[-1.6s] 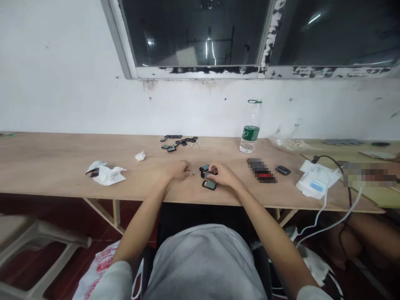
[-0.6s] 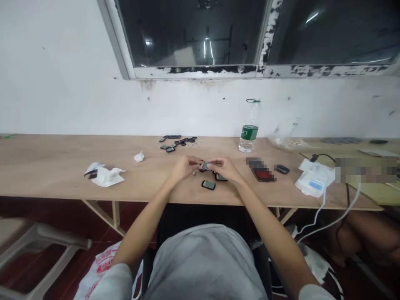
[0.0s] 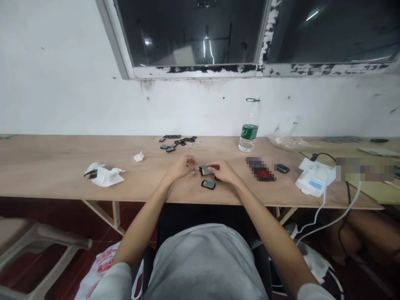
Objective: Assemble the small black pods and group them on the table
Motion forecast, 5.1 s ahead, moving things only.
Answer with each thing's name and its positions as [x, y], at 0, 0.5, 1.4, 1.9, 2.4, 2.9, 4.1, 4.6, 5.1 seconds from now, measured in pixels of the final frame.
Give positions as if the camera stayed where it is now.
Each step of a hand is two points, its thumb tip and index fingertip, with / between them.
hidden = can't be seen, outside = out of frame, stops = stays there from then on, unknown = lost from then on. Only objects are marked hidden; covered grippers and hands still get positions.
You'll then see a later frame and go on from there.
left hand: [199, 170]/[197, 166] [195, 175]/[194, 173] [195, 175]/[196, 174] [195, 174]/[196, 174] [198, 172]/[198, 170] [200, 164]/[202, 163] [201, 170]/[201, 164] [207, 185]/[208, 181] [209, 185]/[206, 179]
right hand: [207, 169]/[203, 167] [208, 172]/[206, 172] [208, 170]/[204, 170] [208, 170]/[203, 171] [206, 171]/[202, 173] [208, 165]/[209, 163] [207, 166]/[205, 163] [211, 169]/[204, 168] [222, 164]/[216, 160]

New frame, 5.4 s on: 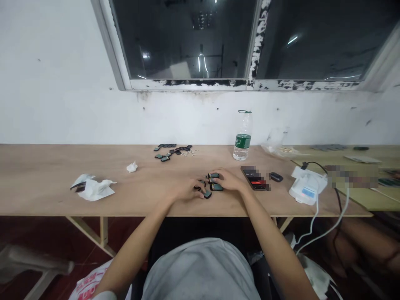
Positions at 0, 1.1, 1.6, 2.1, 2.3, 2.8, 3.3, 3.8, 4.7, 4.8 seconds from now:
small black pod: [214, 175] [213, 176] [213, 175] [213, 175] [220, 174] [215, 173] [208, 171] stops
left hand: [205, 197]/[207, 195] [202, 189]/[198, 187] [187, 182]/[185, 185] [187, 182]/[185, 185] [187, 182]/[185, 185] [190, 178]/[187, 183] [198, 174]/[204, 172] stops
right hand: [214, 180]/[209, 176] [218, 174]/[214, 173] [227, 182]/[225, 184] [223, 177]/[212, 173] [224, 176]/[219, 177] unknown

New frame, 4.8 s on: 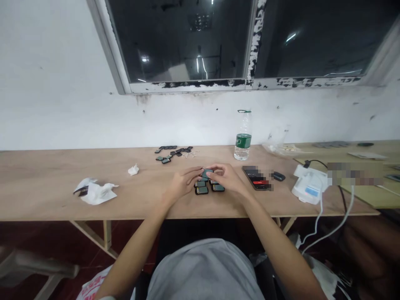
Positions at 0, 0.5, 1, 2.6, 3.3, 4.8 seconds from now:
small black pod: [208, 172] [224, 173] [215, 176] hidden hidden hidden
small black pod: [215, 181] [215, 181] [215, 181] [213, 175] [209, 176] [207, 175]
left hand: [200, 178]/[205, 172] [183, 178]/[186, 177] [184, 185]/[187, 183] [199, 207]/[208, 193] [198, 178]/[206, 176] [192, 172]/[197, 169]
right hand: [206, 174]/[204, 171] [226, 172]/[226, 170] [221, 177]/[214, 177] [214, 176]/[213, 173] [208, 177]/[207, 174] [209, 175]/[209, 173]

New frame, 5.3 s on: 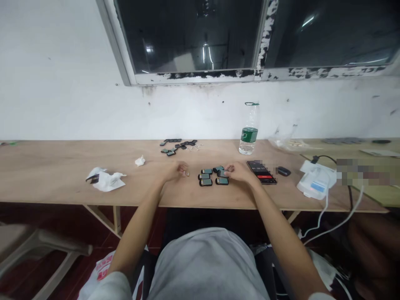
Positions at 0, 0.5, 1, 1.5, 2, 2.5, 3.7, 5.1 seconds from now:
small black pod: [222, 181] [221, 181] [217, 183] [214, 170] [212, 170] [212, 167] [224, 178] hidden
left hand: [186, 176]/[188, 169] [185, 164]/[187, 165] [190, 166]/[192, 167] [206, 170]/[209, 171] [204, 172]/[210, 172] [203, 169]/[209, 168] [178, 178]/[182, 172] [184, 158]/[178, 159]
right hand: [225, 173]/[225, 172] [223, 180]/[227, 180] [219, 182]/[219, 179] [215, 169]/[214, 167] [212, 170]/[212, 167] [213, 166]/[214, 165] [226, 179]/[225, 175] [208, 189]/[207, 183]

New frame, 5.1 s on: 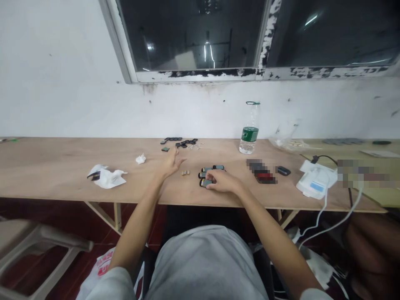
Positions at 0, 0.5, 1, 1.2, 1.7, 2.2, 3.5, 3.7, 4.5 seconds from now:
small black pod: [206, 182] [206, 172] [209, 169] [209, 170] [211, 168] [211, 168] [212, 173] [209, 175] [205, 183]
left hand: [184, 156]/[178, 157] [199, 170]/[197, 171] [202, 173]/[205, 171] [202, 174]/[206, 171] [204, 173]/[207, 170] [205, 170]/[206, 170] [196, 235]/[197, 237] [180, 184]/[183, 186] [182, 177]/[181, 174]
right hand: [208, 187]/[207, 182] [207, 174]/[205, 173] [208, 171]/[206, 171] [209, 171]/[206, 171] [210, 170]/[208, 170] [208, 169]/[207, 171] [211, 176]/[211, 173] [210, 176]/[211, 174] [208, 175]/[208, 178]

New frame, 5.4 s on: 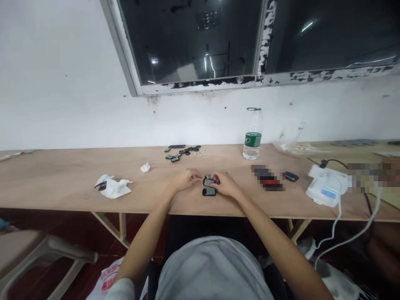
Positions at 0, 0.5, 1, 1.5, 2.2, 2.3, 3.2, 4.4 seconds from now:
left hand: [201, 179]/[201, 181] [203, 178]/[207, 176] [205, 179]/[208, 177] [207, 180]/[209, 178] [188, 174]/[185, 175] [186, 179]/[183, 177] [185, 174]/[185, 173] [199, 172]/[210, 169]
right hand: [212, 184]/[210, 182] [210, 175]/[208, 177] [211, 174]/[210, 178] [212, 174]/[212, 179] [213, 180]/[214, 179] [214, 180]/[214, 180] [212, 177]/[212, 176] [210, 169]/[216, 169]

